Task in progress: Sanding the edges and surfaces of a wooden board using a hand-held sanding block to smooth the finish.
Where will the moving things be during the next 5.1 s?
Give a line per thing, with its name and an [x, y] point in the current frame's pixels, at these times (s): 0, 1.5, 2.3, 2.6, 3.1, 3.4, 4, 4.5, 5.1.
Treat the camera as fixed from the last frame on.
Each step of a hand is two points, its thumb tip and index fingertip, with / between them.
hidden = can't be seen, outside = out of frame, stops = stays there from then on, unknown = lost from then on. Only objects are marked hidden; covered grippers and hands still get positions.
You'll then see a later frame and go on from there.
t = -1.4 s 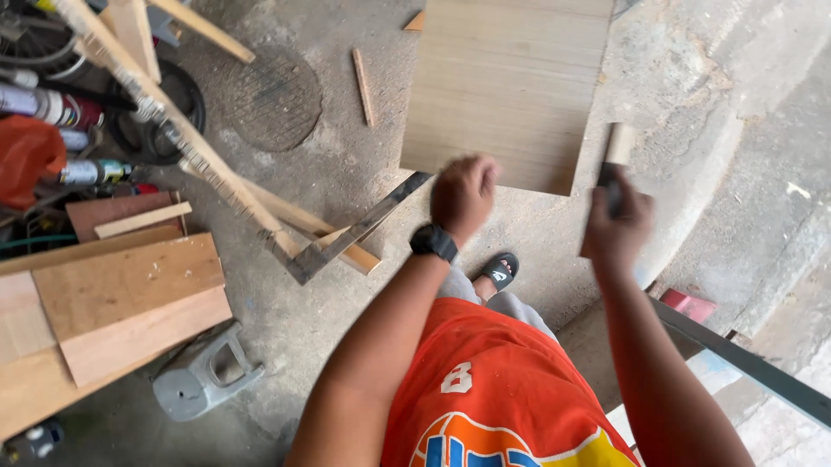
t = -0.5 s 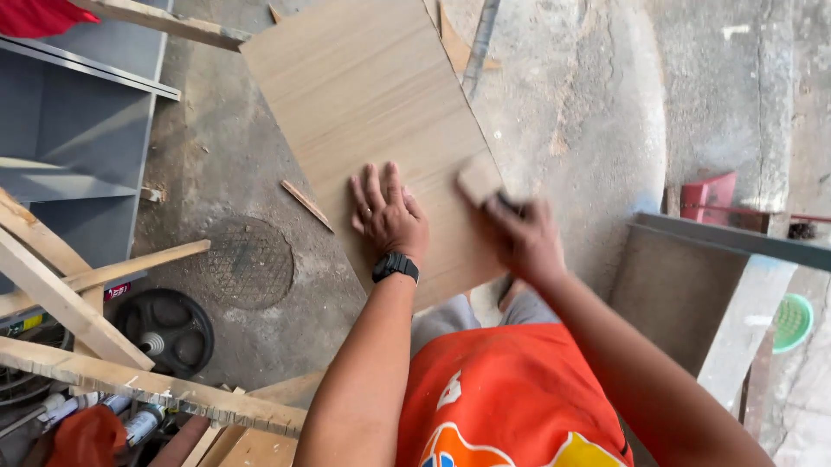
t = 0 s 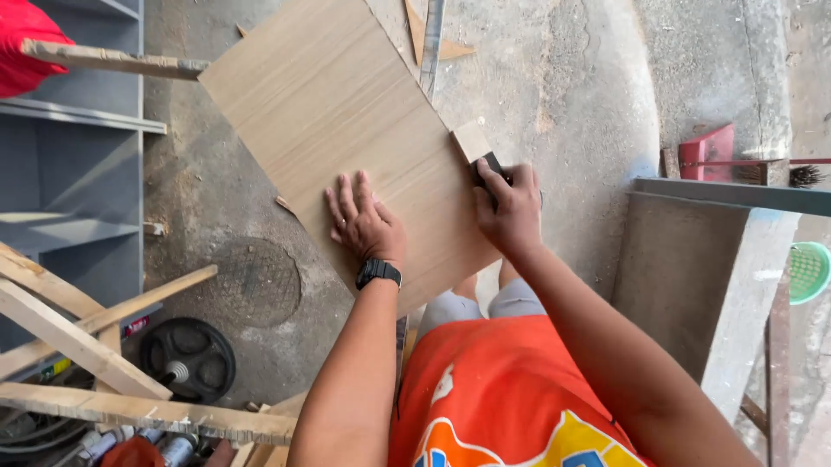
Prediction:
wooden sanding block with black sandpaper: [487, 166] [515, 199] [469, 143] [441, 148] [448, 117] [438, 114] [451, 150] [462, 150] [462, 115]
right hand: [477, 196]/[470, 174] [506, 227]/[499, 208] [459, 176]/[452, 146] [444, 181]/[429, 154] [444, 154]/[435, 121] [434, 152]/[428, 126] [446, 166]/[441, 142] [458, 174]/[452, 146] [461, 135]/[461, 108]

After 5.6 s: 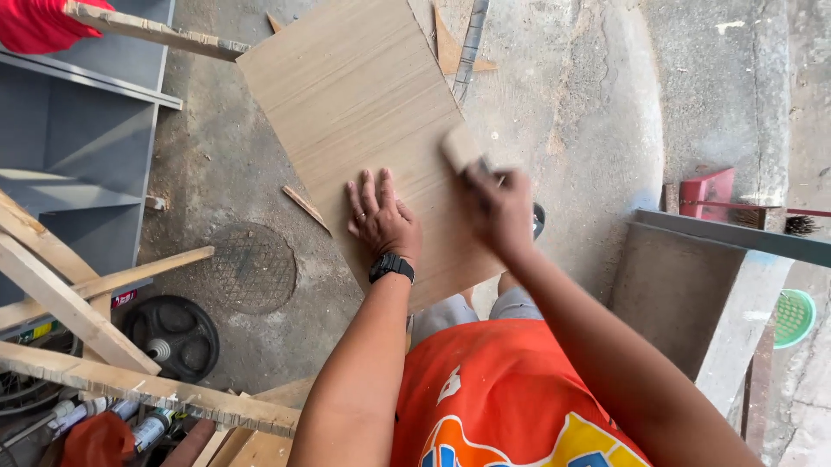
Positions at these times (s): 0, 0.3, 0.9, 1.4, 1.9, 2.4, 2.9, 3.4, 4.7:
light wood board: [384, 140] [383, 143] [381, 136] [376, 143] [370, 148] [375, 153] [389, 166] [395, 166] [389, 194]
wooden sanding block with black sandpaper: [476, 173] [480, 132] [492, 243] [457, 272] [439, 266] [453, 265] [492, 183] [495, 185] [459, 214]
left hand: [394, 203]/[385, 172] [395, 203]/[385, 172] [396, 201]/[386, 171] [388, 213]/[362, 191] [387, 279]/[363, 265] [381, 284]/[380, 282] [369, 243]/[373, 240] [348, 229]/[368, 236] [423, 219]/[399, 196]
right hand: [479, 195]/[475, 168] [473, 161]/[471, 133] [496, 251]/[484, 230] [469, 283]/[449, 269] [448, 277]/[425, 261] [465, 274]/[444, 258] [494, 208]/[489, 178] [495, 208]/[490, 179] [469, 231]/[450, 209]

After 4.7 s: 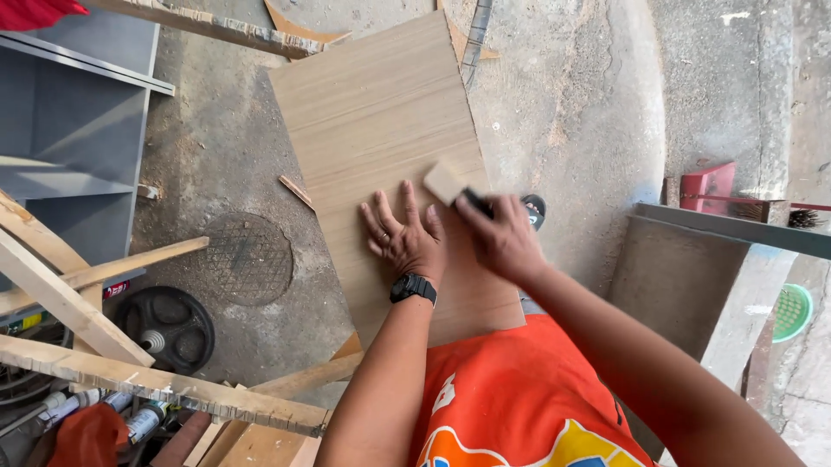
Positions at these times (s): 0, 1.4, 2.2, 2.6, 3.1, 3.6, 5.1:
wooden sanding block with black sandpaper: [469, 202] [468, 116] [476, 71] [459, 61] [457, 67] [427, 99] [462, 15]
left hand: [431, 208]/[406, 184] [408, 167]/[387, 137] stops
right hand: [478, 221]/[460, 197] [465, 151]/[460, 117] [472, 107]/[468, 72] [453, 99]/[449, 63] [458, 106]/[450, 69] [434, 110]/[417, 81] [456, 42]/[467, 4]

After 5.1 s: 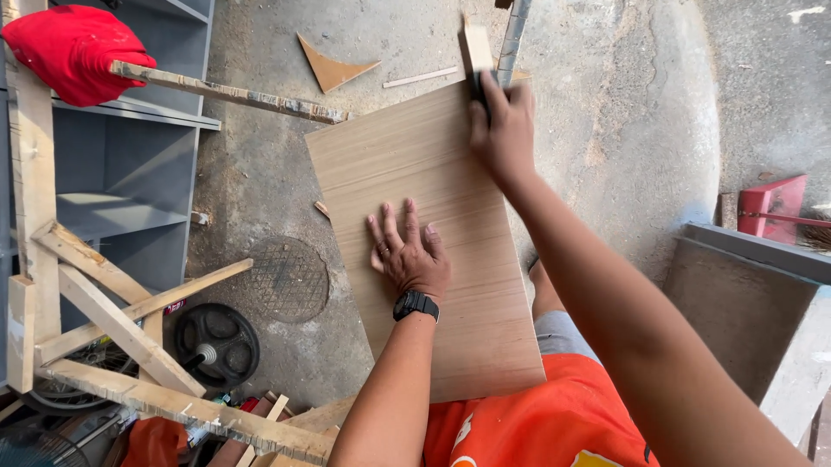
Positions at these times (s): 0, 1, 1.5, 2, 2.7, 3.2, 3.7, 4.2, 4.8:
wooden sanding block with black sandpaper: [482, 84] [488, 87] [481, 70] [488, 102] [484, 85] [523, 246] [522, 243] [519, 224] [524, 255]
right hand: [476, 110]/[486, 74] [493, 94]/[490, 70] [491, 78]/[488, 55] [500, 120]/[495, 96] [494, 94]/[490, 73] [529, 250]/[528, 226] [529, 252]/[529, 232] [519, 226]/[517, 212] [524, 246]/[523, 233]

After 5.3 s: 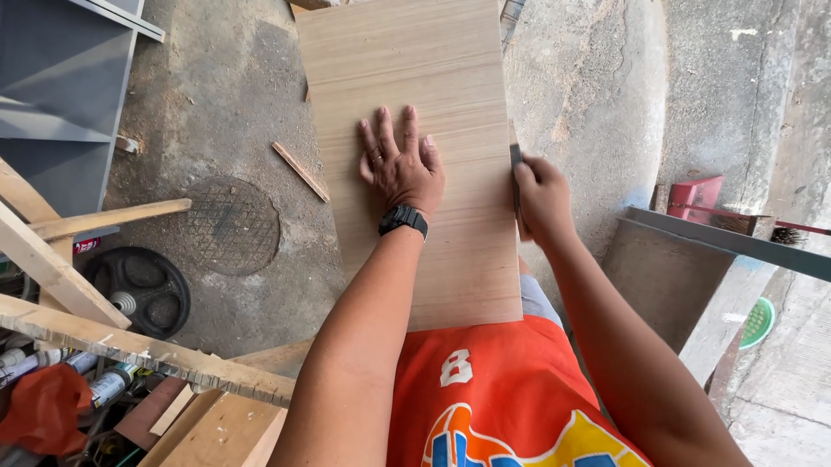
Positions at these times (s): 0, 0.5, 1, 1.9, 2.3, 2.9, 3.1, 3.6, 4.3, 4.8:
light wood board: [413, 147] [415, 149] [412, 166] [419, 201] stops
wooden sanding block with black sandpaper: [517, 171] [524, 224] [515, 227] [514, 231] [514, 244] [519, 299] [516, 283] [522, 323] [521, 338] [517, 315]
left hand: [427, 139]/[409, 107] [428, 139]/[410, 109] [456, 228]/[424, 186] stops
right hand: [520, 168]/[518, 160] [528, 211]/[528, 199] [520, 220]/[519, 205] [520, 238]/[512, 223] [520, 255]/[513, 237] [525, 302]/[519, 284] [522, 288]/[514, 271] [525, 327]/[521, 307] [525, 336]/[519, 324] [521, 318]/[515, 305]

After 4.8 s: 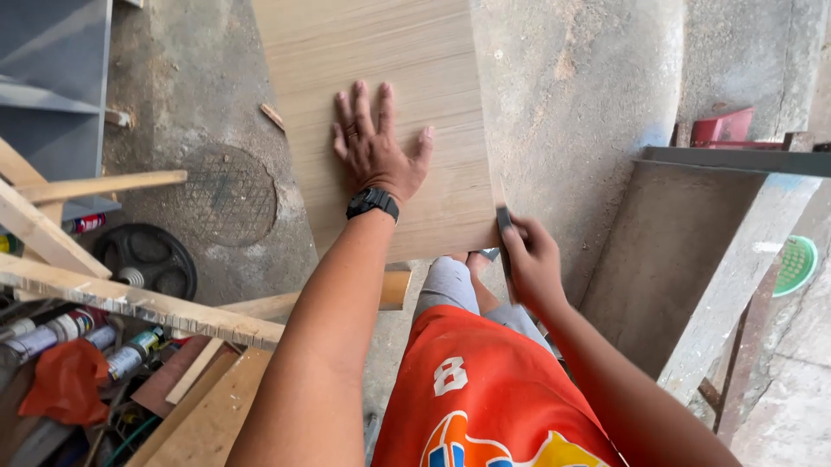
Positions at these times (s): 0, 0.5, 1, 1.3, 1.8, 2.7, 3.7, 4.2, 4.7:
light wood board: [379, 106] [375, 77] [377, 70] [374, 58] [376, 79] [399, 24] [411, 2] stops
wooden sanding block with black sandpaper: [505, 231] [492, 147] [480, 60] [495, 167] [481, 65] [471, 139] [520, 9] outside [520, 21]
left hand: [430, 129]/[385, 82] [426, 133]/[384, 83] [425, 136]/[383, 84] [426, 135]/[384, 83] [288, 123]/[266, 132] outside outside stops
right hand: [508, 231]/[503, 222] [499, 162]/[500, 149] [484, 78]/[486, 63] [501, 172]/[501, 157] [488, 65]/[491, 50] [477, 130]/[487, 116] [522, 5]/[526, 11] outside [535, 1]/outside

